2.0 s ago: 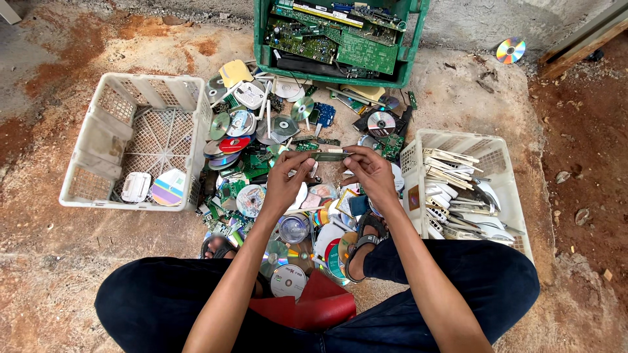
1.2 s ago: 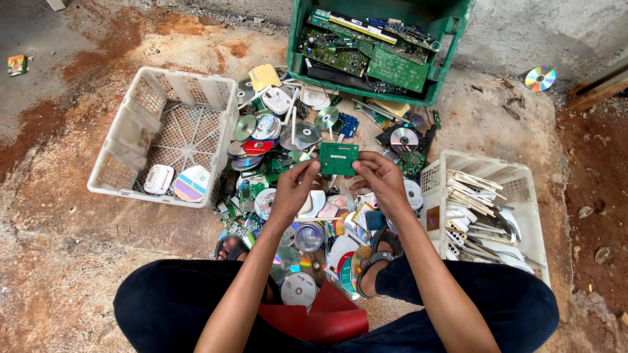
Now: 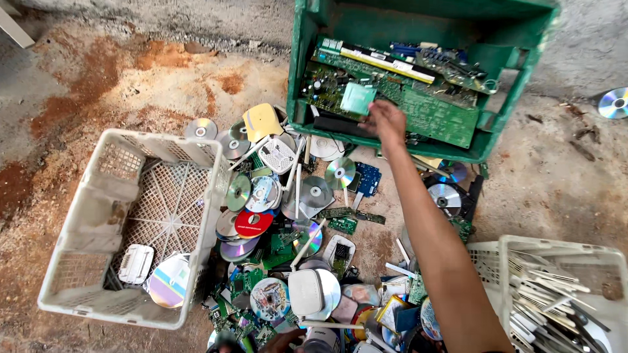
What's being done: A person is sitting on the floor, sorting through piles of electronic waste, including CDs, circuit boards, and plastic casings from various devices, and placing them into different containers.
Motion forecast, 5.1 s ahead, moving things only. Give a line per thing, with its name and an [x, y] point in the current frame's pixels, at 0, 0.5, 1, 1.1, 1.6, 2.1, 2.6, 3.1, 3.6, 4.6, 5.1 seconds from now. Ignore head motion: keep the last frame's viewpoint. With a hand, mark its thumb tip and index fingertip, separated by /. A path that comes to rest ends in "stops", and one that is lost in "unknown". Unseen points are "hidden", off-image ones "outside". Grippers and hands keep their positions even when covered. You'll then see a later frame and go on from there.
small square green circuit board: [357, 98] [360, 83] stops
long olive-green circuit board: [337, 212] [337, 212] [329, 223] [327, 221] [329, 304] outside outside outside outside outside outside
right hand: [370, 107]/[371, 102] [372, 98]/[382, 81] [333, 230]/[333, 211] [337, 227]/[333, 214] [340, 289]/[331, 281] outside outside outside outside outside outside

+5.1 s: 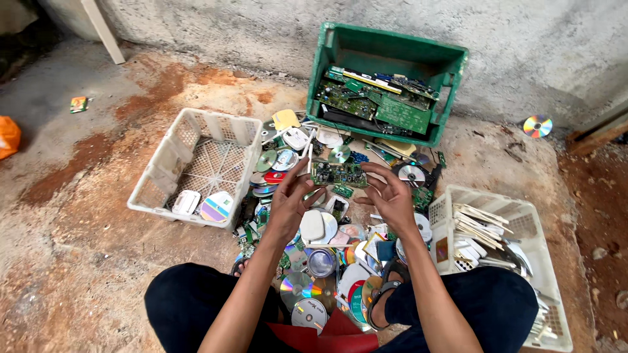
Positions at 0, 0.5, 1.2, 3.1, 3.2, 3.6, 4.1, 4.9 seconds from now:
long olive-green circuit board: [339, 175] [312, 167] [282, 155] [340, 80] stops
dark green circuit board with dense components: hidden hidden hidden hidden hidden [332, 166] [348, 149] [363, 168]
left hand: [312, 182]/[307, 162] [288, 174]/[295, 179] [271, 180]/[272, 177] unknown
right hand: [367, 191]/[364, 170] [340, 157]/[342, 148] [312, 156]/[310, 150] [316, 161]/[320, 145] [317, 160]/[322, 149] [330, 172]/[335, 161] [349, 162]/[345, 133] [387, 175]/[385, 170]

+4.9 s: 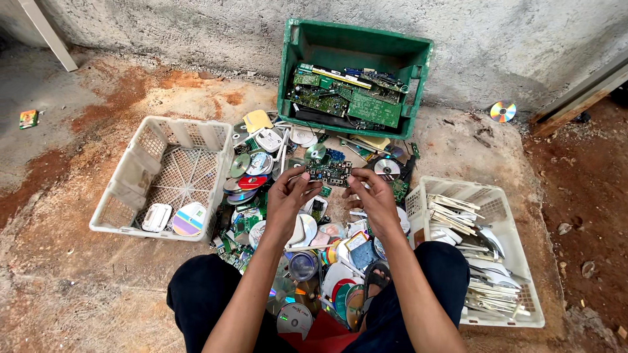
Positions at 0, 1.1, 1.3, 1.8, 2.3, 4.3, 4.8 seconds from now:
dark green circuit board with dense components: [328, 173] [335, 172] [334, 172] [333, 174] [325, 179] [305, 94] hidden
left hand: [307, 176]/[307, 167] [314, 177]/[310, 155] [311, 177]/[309, 155] [319, 184]/[305, 151] [312, 184]/[303, 164] [277, 240]/[265, 222] unknown
right hand: [351, 178]/[350, 173] [360, 177]/[360, 165] [358, 175]/[358, 163] [356, 179]/[359, 162] [357, 183]/[350, 173] [316, 104]/[315, 106] [312, 92]/[313, 100]

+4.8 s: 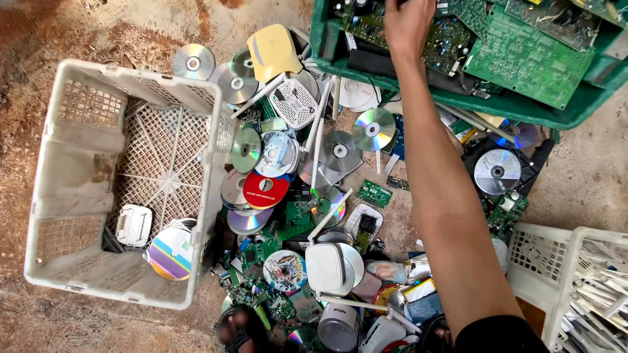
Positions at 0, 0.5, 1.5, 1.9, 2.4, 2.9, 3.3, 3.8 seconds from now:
green circuit board with black ports: [301, 208] [301, 220] [330, 217] outside outside outside outside outside
right hand: outside/[392, 11] [302, 242]/[306, 226] [339, 248]/[347, 236] outside outside unknown

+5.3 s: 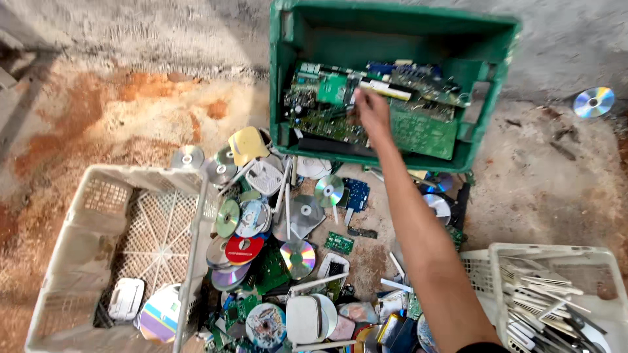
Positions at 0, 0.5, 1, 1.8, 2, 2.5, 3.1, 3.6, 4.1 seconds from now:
large bright green circuit board: [271, 271] [271, 271] [269, 278] outside outside outside outside outside outside
right hand: [356, 91]/[354, 88] [342, 146]/[342, 141] [266, 292]/[293, 274] outside/[389, 342] outside outside outside outside outside

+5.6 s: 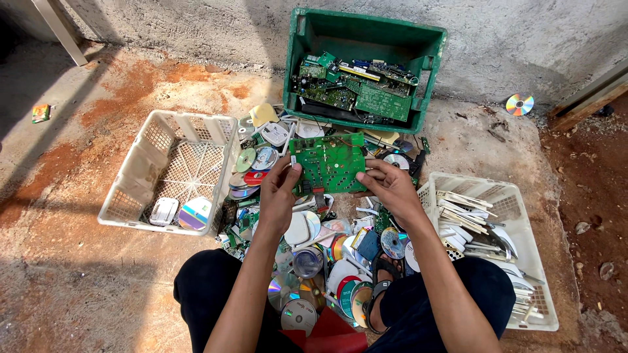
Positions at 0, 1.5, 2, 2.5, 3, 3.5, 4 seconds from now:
large bright green circuit board: [329, 164] [362, 62] [351, 61] stops
CD with printed temple picture label: hidden [327, 135] [327, 135] [330, 153] [330, 133] [317, 170] [326, 174]
right hand: [363, 176]/[360, 165] [376, 73]/[379, 72] [346, 123]/[348, 124] [340, 157]/[340, 161] [356, 133]/[354, 131] [359, 183]/[358, 169] [358, 177]/[361, 169]

